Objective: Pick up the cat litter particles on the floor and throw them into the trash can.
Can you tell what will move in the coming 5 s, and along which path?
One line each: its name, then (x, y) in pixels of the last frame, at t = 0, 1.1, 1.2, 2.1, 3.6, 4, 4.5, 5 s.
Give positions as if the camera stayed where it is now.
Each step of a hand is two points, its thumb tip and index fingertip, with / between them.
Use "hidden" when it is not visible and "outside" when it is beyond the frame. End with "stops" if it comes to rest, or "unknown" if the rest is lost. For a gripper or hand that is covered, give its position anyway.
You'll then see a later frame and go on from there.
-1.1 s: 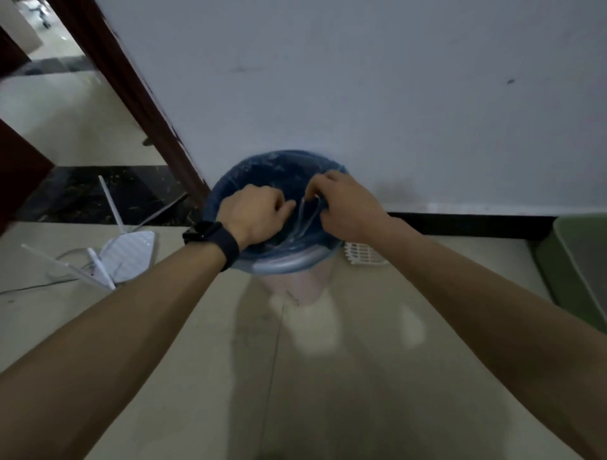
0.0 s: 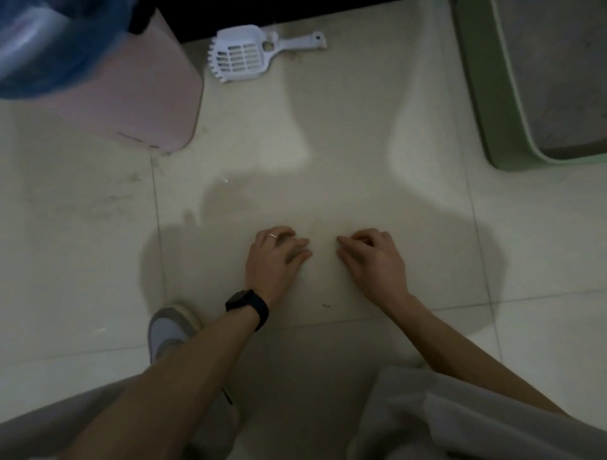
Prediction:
small cat litter particles: (310, 248) (344, 227) (348, 227) hidden hidden hidden hidden hidden
small cat litter particles: (339, 244) (383, 236) (385, 234) hidden hidden hidden hidden hidden
left hand: (307, 250)/(303, 244) (344, 228)/(342, 223) (347, 226)/(345, 224) (363, 192)/(358, 194) outside outside outside outside
right hand: (343, 249)/(343, 238) (385, 238)/(386, 241) (386, 237)/(388, 240) (464, 198)/(464, 199) outside outside outside outside

